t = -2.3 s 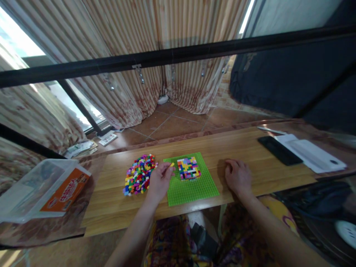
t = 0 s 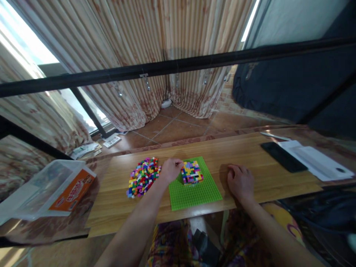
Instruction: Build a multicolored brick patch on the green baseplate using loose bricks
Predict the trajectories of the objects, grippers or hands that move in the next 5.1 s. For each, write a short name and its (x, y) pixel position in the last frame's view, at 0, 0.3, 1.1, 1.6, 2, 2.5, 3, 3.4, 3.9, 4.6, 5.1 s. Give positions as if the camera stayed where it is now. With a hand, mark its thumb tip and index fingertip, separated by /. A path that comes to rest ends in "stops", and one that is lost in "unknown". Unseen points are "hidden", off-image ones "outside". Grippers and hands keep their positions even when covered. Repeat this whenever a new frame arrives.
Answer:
left hand: (182, 164)/(185, 167) (186, 172)/(178, 159) (165, 177)/(165, 167) (161, 173)/(162, 172) (158, 170)/(159, 170) (164, 174)/(163, 172) (154, 173)/(155, 171) (150, 175)/(152, 170) (151, 174)/(153, 169) (179, 169)/(181, 166) (179, 168)/(181, 166)

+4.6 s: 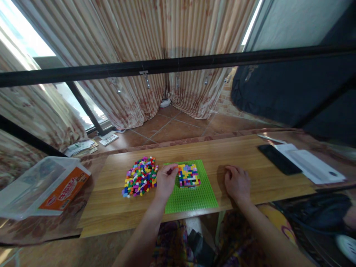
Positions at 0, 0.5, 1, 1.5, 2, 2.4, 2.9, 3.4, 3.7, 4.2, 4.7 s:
small orange brick: (179, 168) (179, 169) (182, 168) (187, 165) (186, 165) (186, 165) (185, 163) hidden hidden hidden hidden
left hand: (177, 169)/(179, 166) (176, 169)/(179, 166) (179, 168)/(182, 167) (186, 166)/(188, 165) (184, 166)/(187, 166) (183, 167)/(187, 166) (185, 164)/(188, 166) (189, 163)/(190, 171) (189, 163)/(191, 169) (148, 188)/(151, 182) (149, 188)/(151, 186)

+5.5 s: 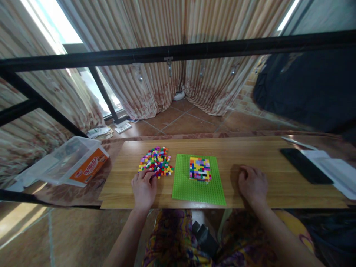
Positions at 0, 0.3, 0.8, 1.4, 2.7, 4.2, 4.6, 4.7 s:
small lime-yellow brick: hidden (154, 179) (185, 164) (189, 158) (191, 158) hidden hidden hidden
left hand: (154, 176)/(155, 175) (160, 173)/(162, 171) (186, 163)/(190, 162) (190, 160)/(191, 155) (193, 158)/(193, 159) (165, 176)/(169, 175) (166, 174)/(168, 171) (166, 174)/(167, 171)

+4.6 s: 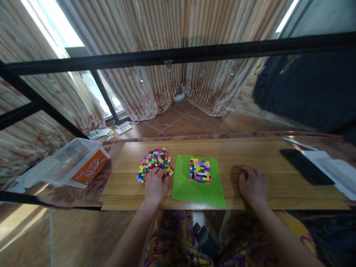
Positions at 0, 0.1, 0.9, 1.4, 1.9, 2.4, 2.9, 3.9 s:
small dark brick: hidden hidden hidden hidden (165, 176) (166, 173) (167, 170) (193, 160)
left hand: (167, 175)/(168, 173) (166, 175)/(168, 172) (166, 173)/(168, 175) (167, 175)/(169, 175) (167, 176)/(169, 177) (166, 174)/(168, 172) (167, 170)/(170, 169) (193, 162)/(195, 162)

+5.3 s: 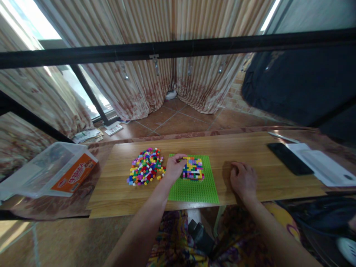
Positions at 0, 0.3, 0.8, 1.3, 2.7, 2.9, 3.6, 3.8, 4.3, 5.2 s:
small toy brick: hidden hidden hidden hidden hidden hidden hidden hidden (170, 166) (187, 160)
left hand: (187, 161)/(188, 159) (187, 162)/(189, 159) (186, 156)/(189, 159) (186, 157)/(189, 161) (156, 177)/(160, 177) (154, 178)/(158, 178) (158, 175)/(162, 174) (157, 174)/(160, 172) (170, 167)/(172, 165) (187, 161)/(189, 161)

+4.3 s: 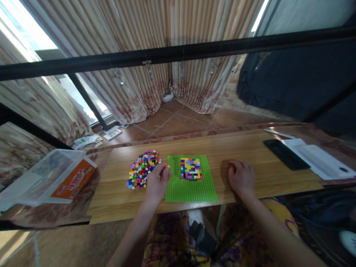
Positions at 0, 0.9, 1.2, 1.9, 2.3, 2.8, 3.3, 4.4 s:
small toy brick: (168, 168) (185, 160) (185, 159) (186, 159) (187, 159) (186, 159) hidden hidden
left hand: (168, 168)/(170, 167) (185, 162)/(187, 162) (184, 162)/(186, 157) (186, 158)/(189, 159) (186, 158)/(190, 160) (186, 158)/(190, 159) (169, 166)/(170, 160) (139, 157)/(143, 152)
right hand: (233, 167)/(229, 163) (232, 166)/(229, 163) (232, 166)/(229, 162) (232, 166)/(229, 163) (232, 167)/(230, 163) (232, 167)/(229, 163) (232, 167)/(230, 163) (145, 155)/(147, 149)

